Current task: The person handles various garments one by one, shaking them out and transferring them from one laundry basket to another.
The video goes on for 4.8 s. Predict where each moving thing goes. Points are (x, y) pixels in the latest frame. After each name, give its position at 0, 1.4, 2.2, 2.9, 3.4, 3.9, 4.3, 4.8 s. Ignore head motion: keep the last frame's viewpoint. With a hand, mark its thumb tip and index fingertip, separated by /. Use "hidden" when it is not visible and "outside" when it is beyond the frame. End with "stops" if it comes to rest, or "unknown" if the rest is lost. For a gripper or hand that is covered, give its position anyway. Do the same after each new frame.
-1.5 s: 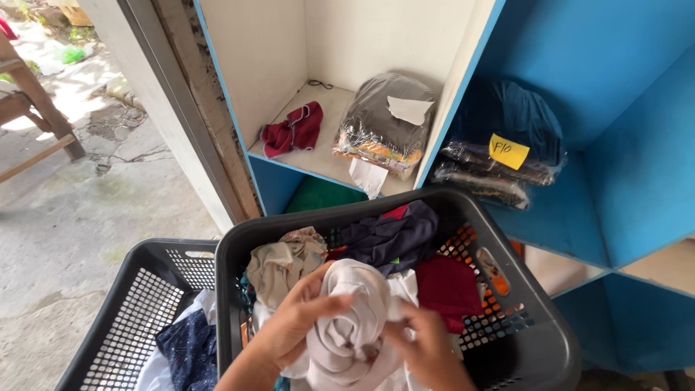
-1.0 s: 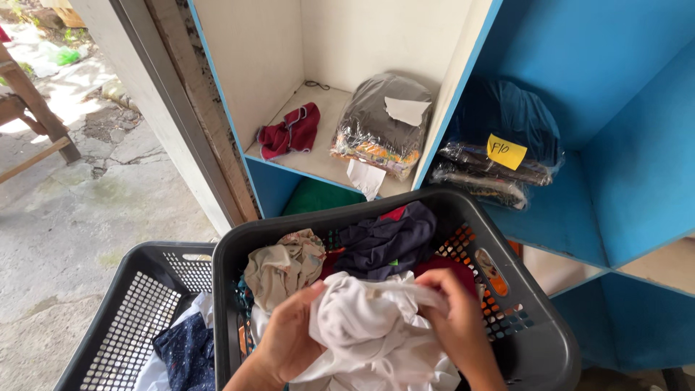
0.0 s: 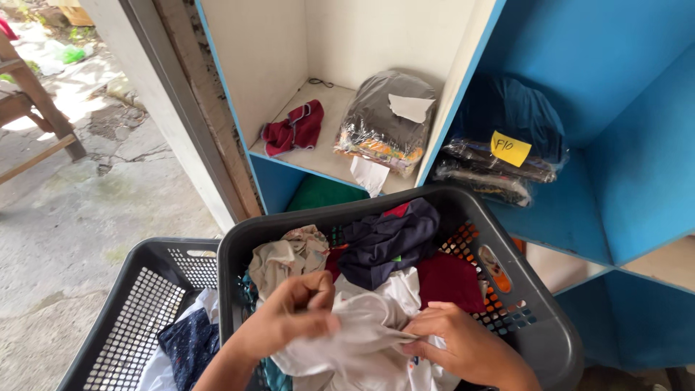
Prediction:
plain white garment: (356, 339) (327, 337) (404, 294) (404, 307) (334, 322) (394, 263) (362, 322) (360, 227)
left hand: (339, 320)/(321, 309) (326, 270)/(342, 268) (303, 317)/(299, 294) (320, 298)/(311, 289) (325, 269)/(323, 249) (308, 270)/(309, 242) (315, 274)/(315, 251) (296, 308)/(301, 293)
right hand: (404, 347)/(403, 336) (353, 378)/(358, 345) (485, 271)/(475, 259) (469, 257)/(471, 240) (338, 343)/(341, 307) (465, 249)/(456, 228) (374, 313)/(356, 252) (340, 235)/(340, 212)

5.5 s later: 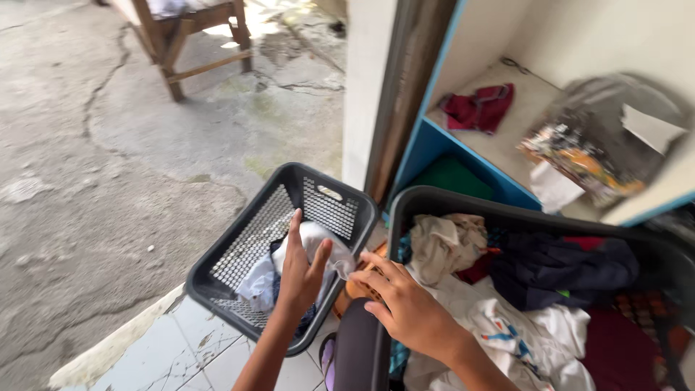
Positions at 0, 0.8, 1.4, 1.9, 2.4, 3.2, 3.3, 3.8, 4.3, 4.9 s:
white T-shirt with blue print: (510, 339) (510, 339) (564, 387) outside outside outside stops
navy garment with red trim: (563, 269) (563, 269) (563, 269) (563, 269) (563, 269) (626, 266) (663, 273) (636, 318) (676, 302) (594, 317)
left hand: (329, 240)/(296, 212) (483, 371)/(491, 320) (502, 341)/(492, 321) (479, 354)/(481, 341) (509, 380)/(503, 342) (573, 298)/(562, 285) (608, 320)/(592, 294) (617, 345)/(633, 257) (461, 206)/(492, 176) outside/(536, 374)
right hand: (364, 306)/(353, 275) outside/(525, 363) outside/(558, 388) outside outside (566, 390)/(580, 369) (588, 387)/(627, 352) outside/(644, 378) outside outside/(563, 363)

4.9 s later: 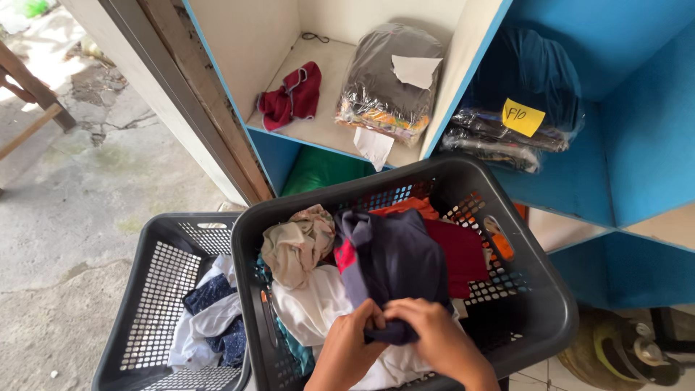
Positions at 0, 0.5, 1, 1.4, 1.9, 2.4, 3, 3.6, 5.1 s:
navy garment with red trim: (393, 266) (423, 296) (384, 317) (412, 322) (421, 314) (387, 307) (405, 295) (405, 298) (406, 310)
left hand: (384, 345)/(377, 325) (371, 308)/(380, 285) (354, 283)/(354, 266) (367, 258)/(344, 253) (354, 302)/(352, 272) (353, 296)/(361, 278) (355, 326)/(351, 288) (399, 324)/(379, 295) (392, 324)/(369, 284)
right hand: (398, 341)/(387, 309) (498, 284)/(485, 261) (395, 321)/(405, 301) (475, 289)/(459, 286) (490, 285)/(475, 281) (410, 291)/(420, 272) (409, 303)/(420, 320) (443, 306)/(422, 304) (437, 296)/(429, 289)

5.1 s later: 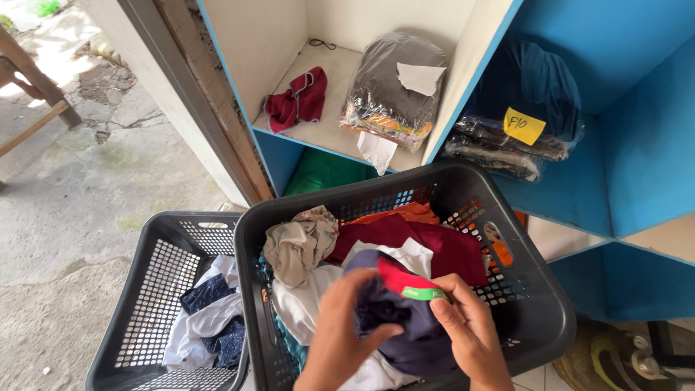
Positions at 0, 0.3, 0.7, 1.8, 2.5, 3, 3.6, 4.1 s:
navy garment with red trim: (404, 313) (416, 310) (374, 314) (399, 311) (450, 313) (377, 299) (376, 309) (401, 307)
left hand: (390, 326)/(368, 285) (371, 317)/(368, 311) (345, 296)/(356, 286) (394, 330)/(386, 296) (385, 329)/(375, 312) (382, 331)/(348, 252) (354, 294)/(354, 272) (345, 301)/(341, 271)
right hand: (435, 299)/(426, 292) (451, 272)/(448, 261) (369, 328)/(382, 316) (412, 303)/(416, 270) (539, 274)/(546, 262) (416, 306)/(423, 296) (418, 318)/(436, 257) (466, 294)/(470, 293)

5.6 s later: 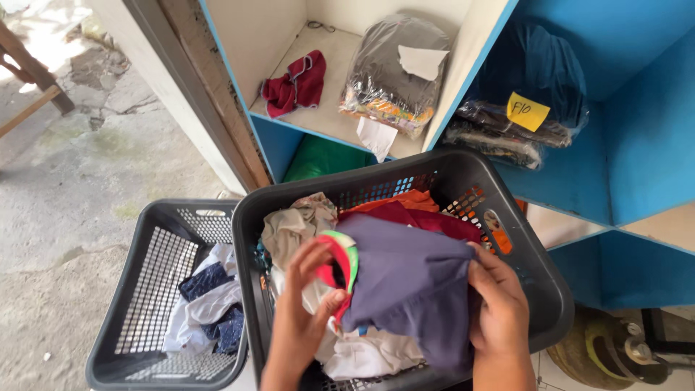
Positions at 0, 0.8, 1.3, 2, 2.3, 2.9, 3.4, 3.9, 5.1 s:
navy garment with red trim: (404, 285) (388, 255) (393, 277) (411, 304) (377, 309) (410, 284) (399, 302) (378, 323) (399, 293)
left hand: (343, 295)/(309, 240) (373, 296)/(369, 287) (322, 314)/(311, 298) (344, 293)/(359, 272) (322, 276)/(330, 259) (373, 302)/(360, 261) (357, 279)/(369, 266) (348, 286)/(338, 293) (385, 283)/(386, 285)
right hand: (475, 264)/(461, 245) (396, 301)/(402, 278) (465, 264)/(458, 269) (449, 338)/(460, 256) (409, 300)/(409, 269) (438, 288)/(436, 270) (436, 266)/(465, 239) (421, 339)/(420, 335) (407, 312)/(429, 301)

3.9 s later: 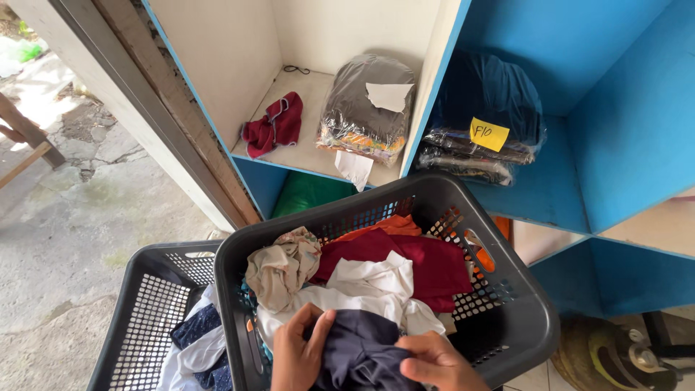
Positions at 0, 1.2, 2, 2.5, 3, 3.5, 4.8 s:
navy garment with red trim: (364, 350) (379, 317) (435, 329) (447, 347) (405, 307) (352, 296) (408, 301)
left hand: (330, 314)/(322, 322) (366, 308)/(368, 310) (375, 354)/(358, 299) (383, 333)/(394, 314) (241, 265)/(258, 259) (293, 256)/(318, 250) (358, 274)/(334, 231)
right hand: (408, 363)/(408, 359) (386, 336)/(407, 323) (541, 329)/(518, 310) (531, 363)/(506, 341) (567, 309)/(580, 309) (395, 295)/(413, 265) (430, 279)/(443, 285)

